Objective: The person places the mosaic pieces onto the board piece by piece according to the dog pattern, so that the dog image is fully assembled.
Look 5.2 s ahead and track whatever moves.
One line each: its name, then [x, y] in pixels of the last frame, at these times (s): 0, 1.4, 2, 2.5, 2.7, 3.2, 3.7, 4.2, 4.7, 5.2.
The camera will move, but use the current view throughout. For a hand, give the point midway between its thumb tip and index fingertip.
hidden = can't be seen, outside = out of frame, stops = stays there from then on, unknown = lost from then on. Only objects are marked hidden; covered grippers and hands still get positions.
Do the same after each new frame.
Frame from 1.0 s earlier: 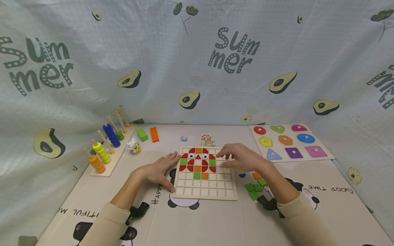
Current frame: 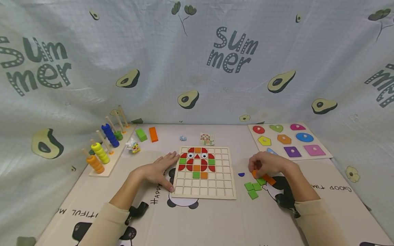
orange square tile: [255, 174] [211, 175] stops
dark green quarter-circle tile: [266, 169] [266, 169] [266, 169] [266, 169] [266, 169] [264, 169] [242, 171] [219, 173] [219, 177] [218, 176]
right hand: [250, 175] [208, 176] [209, 178] [229, 162] [245, 159] [261, 169] [246, 160] [216, 174] [215, 180] [213, 178]

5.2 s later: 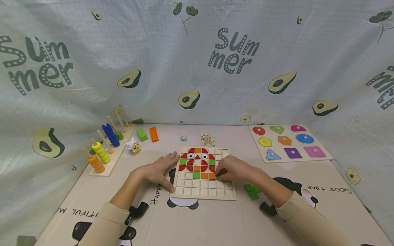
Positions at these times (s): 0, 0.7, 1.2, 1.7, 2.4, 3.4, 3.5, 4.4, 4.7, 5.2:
light green square tile: [261, 182] [261, 182] [260, 182] [256, 175] [231, 166] [196, 183] stops
right hand: [213, 178] [244, 165] [255, 182] [251, 175] [228, 167] [192, 183] [192, 183] [243, 187] [249, 182] [260, 178]

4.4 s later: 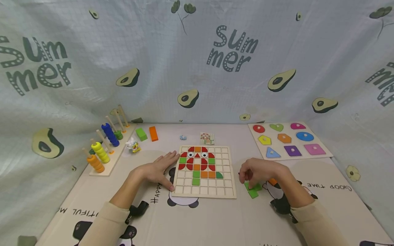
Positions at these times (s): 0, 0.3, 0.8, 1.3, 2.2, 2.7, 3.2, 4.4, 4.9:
orange square tile: hidden hidden [265, 174] [222, 170] [204, 182] stops
orange square tile: [273, 181] [273, 181] [273, 181] [273, 181] [273, 181] [273, 181] [269, 179] [238, 163] [212, 182]
right hand: [243, 186] [249, 181] [260, 176] [220, 170] [205, 177] [255, 171] [265, 179] [233, 166] [206, 181]

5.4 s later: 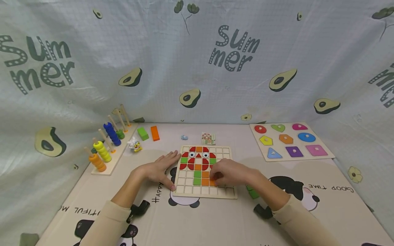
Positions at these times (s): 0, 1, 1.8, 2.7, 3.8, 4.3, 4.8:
light green square tile: hidden [249, 186] [221, 180] stops
blue semicircle tile: [242, 174] [242, 174] hidden [243, 174] [228, 176] stops
light green square tile: [258, 187] [258, 187] [258, 187] [258, 187] [258, 187] [258, 182] [243, 172]
right hand: [210, 182] [247, 188] [216, 179] [240, 175] [236, 179] [253, 184] [238, 173]

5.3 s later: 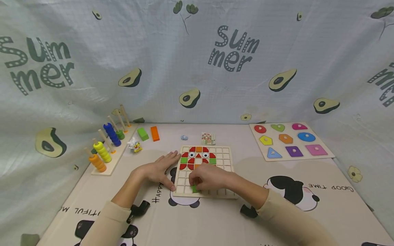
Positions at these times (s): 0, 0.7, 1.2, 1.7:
right hand: [191, 188] [197, 189] [246, 192] [247, 193]

